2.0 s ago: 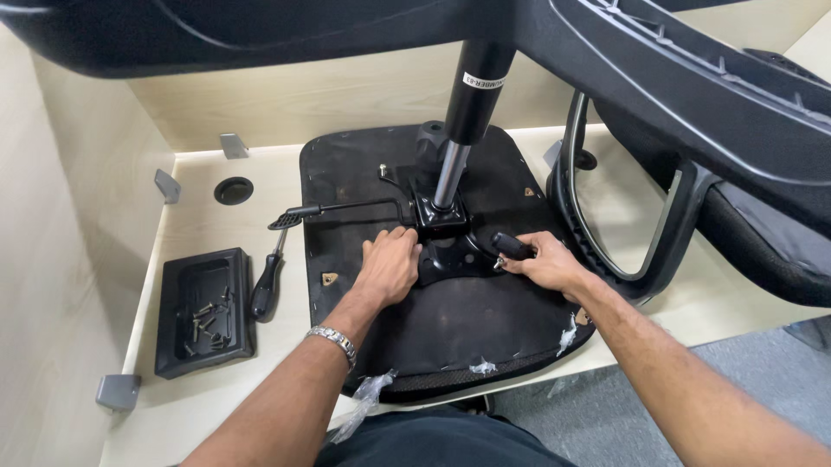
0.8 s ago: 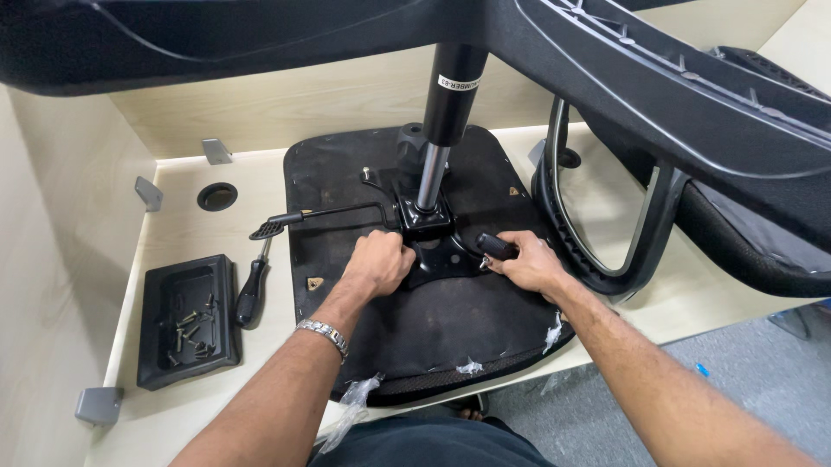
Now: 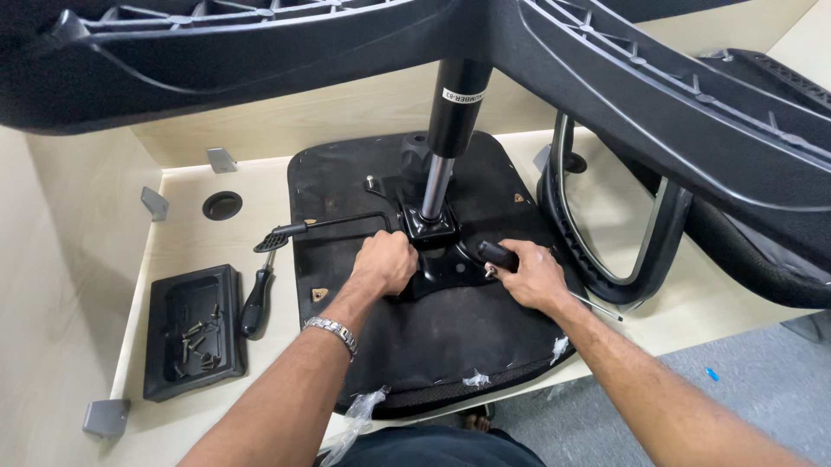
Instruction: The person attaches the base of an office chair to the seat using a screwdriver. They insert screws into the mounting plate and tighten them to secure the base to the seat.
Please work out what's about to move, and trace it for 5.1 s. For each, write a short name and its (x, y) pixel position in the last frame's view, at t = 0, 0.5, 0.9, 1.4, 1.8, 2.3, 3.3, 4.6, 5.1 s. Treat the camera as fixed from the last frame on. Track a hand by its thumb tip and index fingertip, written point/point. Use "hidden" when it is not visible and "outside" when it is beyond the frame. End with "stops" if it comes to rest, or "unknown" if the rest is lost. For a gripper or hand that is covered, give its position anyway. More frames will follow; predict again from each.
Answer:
long black-handled screwdriver: (514, 265) (510, 258) (517, 255) (518, 255) (514, 246) (403, 300) (393, 302) (390, 304) (389, 307)
black chair seat with mounting plate: (428, 266) (423, 266) (405, 268) stops
left hand: (412, 253)/(403, 262) (411, 250)/(398, 264) (363, 297)/(351, 302) (212, 326)/(207, 313) (198, 350)/(197, 335) (204, 353)/(203, 316) (224, 344)/(224, 326) (226, 333)/(229, 325) (233, 301)/(226, 308)
right hand: (489, 267)/(497, 256) (487, 266)/(497, 256) (495, 266)/(498, 260) (496, 264)/(501, 264) (486, 256)/(505, 253) (388, 320)/(382, 306) (373, 327)/(373, 313) stops

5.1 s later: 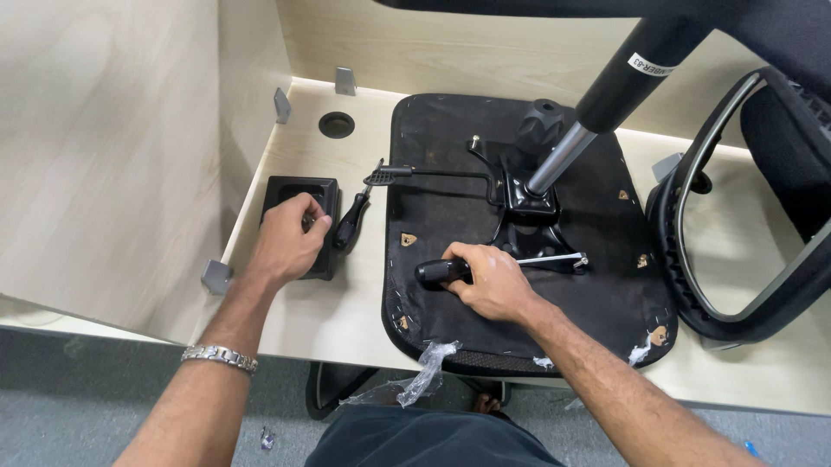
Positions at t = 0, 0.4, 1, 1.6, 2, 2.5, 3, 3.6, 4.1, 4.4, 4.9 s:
long black-handled screwdriver: (467, 269) (519, 243) (579, 225) (595, 214) (601, 216) (608, 217) (651, 220) (648, 227) (632, 210) (617, 213) (616, 222)
black five-legged chair base with gas cylinder: (688, 10) (688, 10) (688, 10) outside outside outside outside outside outside outside outside
small metal screw: (316, 218) (423, 219) (531, 222) (550, 213) hidden hidden hidden hidden hidden hidden (574, 220)
left hand: (326, 219)/(317, 224) (429, 219)/(416, 218) (530, 215)/(523, 216) (625, 80)/(631, 91) outside/(611, 34) outside/(658, 17) (629, 124)/(588, 122) (615, 150)/(582, 166) (595, 155)/(580, 167) (598, 159)/(582, 167) (576, 155)/(565, 168)
right hand: (446, 284)/(447, 270) (487, 232)/(515, 251) (538, 229)/(538, 228) (549, 216)/(550, 223) (555, 226)/(563, 200) (573, 226)/(573, 223) (617, 225)/(618, 226) (612, 230)/(611, 231) (603, 213)/(599, 216) (586, 216)/(586, 218) (582, 216)/(581, 225)

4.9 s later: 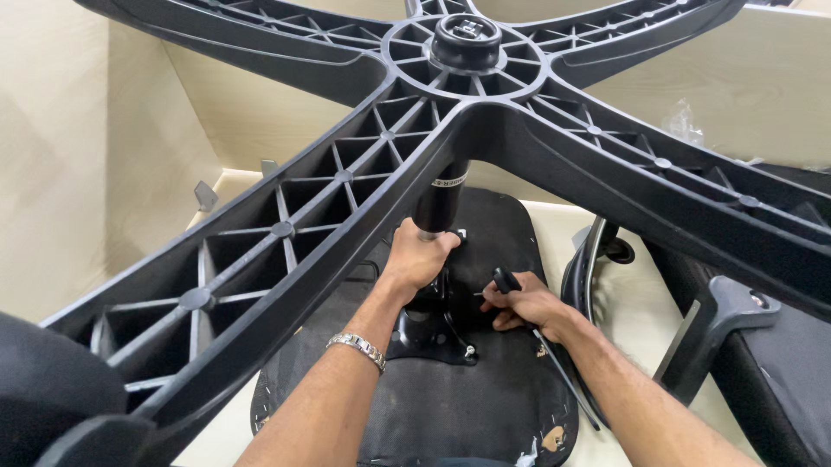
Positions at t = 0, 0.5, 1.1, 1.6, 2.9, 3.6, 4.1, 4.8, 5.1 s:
long black-handled screwdriver: (518, 296) (519, 298) (517, 296) (519, 299) (494, 243) (495, 244) (500, 255) (541, 297) (553, 311)
black five-legged chair base with gas cylinder: (465, 69) (462, 69) (458, 71) (458, 70) (459, 73) (458, 74) (455, 67) (457, 135) (457, 135)
small metal screw: (478, 294) (478, 295) (478, 292) (478, 294) (464, 233) (461, 233) (484, 254) (534, 300) (568, 332)
left hand: (452, 240)/(442, 253) (452, 239)/(445, 257) (448, 241)/(439, 260) (448, 239)/(442, 254) (456, 243)/(442, 258) (454, 244)/(439, 260) (448, 251)/(436, 257) (374, 379)/(358, 346) (382, 386)/(361, 356)
right hand: (483, 291)/(487, 299) (483, 291)/(488, 298) (484, 289)/(486, 295) (483, 292)/(486, 300) (468, 234)/(471, 238) (461, 231)/(474, 245) (484, 255)/(484, 252) (516, 302)/(527, 285) (527, 315)/(546, 302)

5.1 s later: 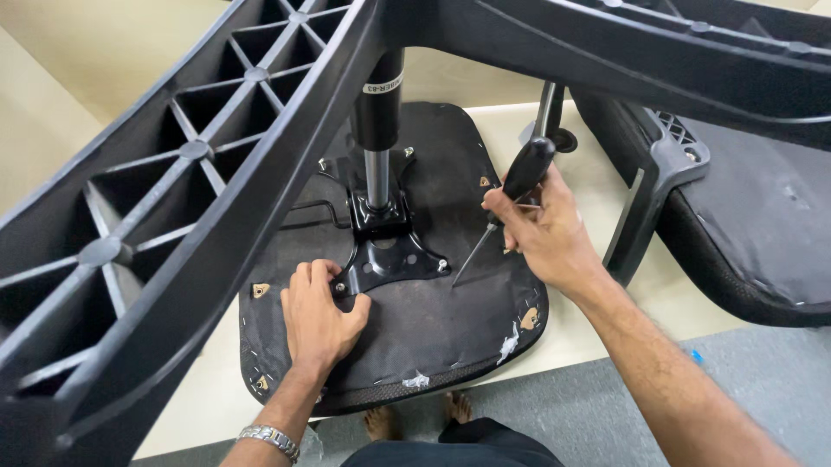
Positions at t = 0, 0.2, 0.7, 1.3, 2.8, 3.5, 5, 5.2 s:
long black-handled screwdriver: (513, 189) (507, 189) (511, 201) (534, 184) (510, 185) (511, 182) (514, 196) (515, 194)
left hand: (362, 298)/(336, 275) (366, 296)/(337, 273) (375, 288)/(347, 256) (370, 298)/(339, 270) stops
right hand: (489, 197)/(505, 184) (488, 215)/(491, 180) (495, 220)/(494, 214) (515, 193)/(519, 188) (486, 195)/(500, 191) (497, 193)/(492, 183) (501, 213)/(497, 200) (500, 207)/(497, 203)

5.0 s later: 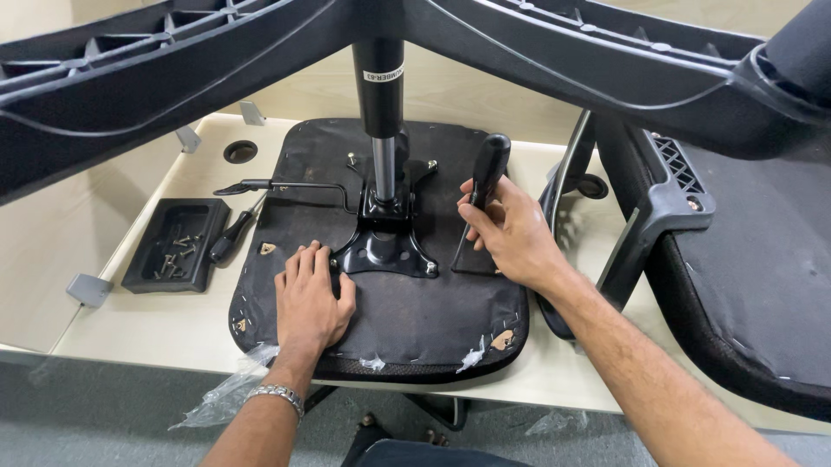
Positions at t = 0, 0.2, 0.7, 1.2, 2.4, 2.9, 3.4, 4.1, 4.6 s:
long black-handled screwdriver: (479, 195) (482, 193) (479, 188) (487, 175) (484, 180) (477, 175) (474, 173) (459, 184) (459, 189)
left hand: (345, 277)/(323, 248) (345, 277)/(324, 247) (344, 277)/(323, 247) (344, 277)/(323, 248) (439, 275)/(427, 266) (433, 270)/(427, 271) (434, 272)/(428, 272) (436, 274)/(429, 270) (442, 261)/(434, 258)
right hand: (463, 208)/(464, 198) (463, 203)/(465, 201) (464, 201)/(461, 196) (469, 183)/(465, 183) (466, 194)/(461, 194) (460, 190)/(455, 190) (456, 187)/(454, 186) (439, 208)/(445, 193) (429, 215)/(450, 198)

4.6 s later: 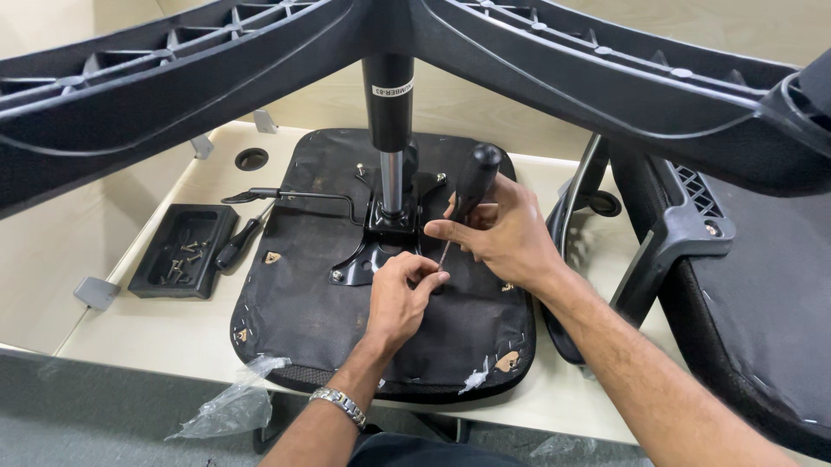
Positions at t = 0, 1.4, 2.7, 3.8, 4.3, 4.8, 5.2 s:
long black-handled screwdriver: (464, 206) (515, 211) (483, 292) (489, 214) (540, 228) (548, 218) (533, 216)
left hand: (445, 277)/(438, 273) (420, 285)/(423, 282) (407, 306)/(416, 282) (432, 300)/(415, 283) (433, 300)/(423, 259) stops
right hand: (432, 232)/(454, 215) (494, 196)/(498, 209) (471, 295)/(472, 277) (475, 230)/(484, 216) (517, 249)/(523, 237) (529, 234)/(527, 223) (513, 231)/(510, 224)

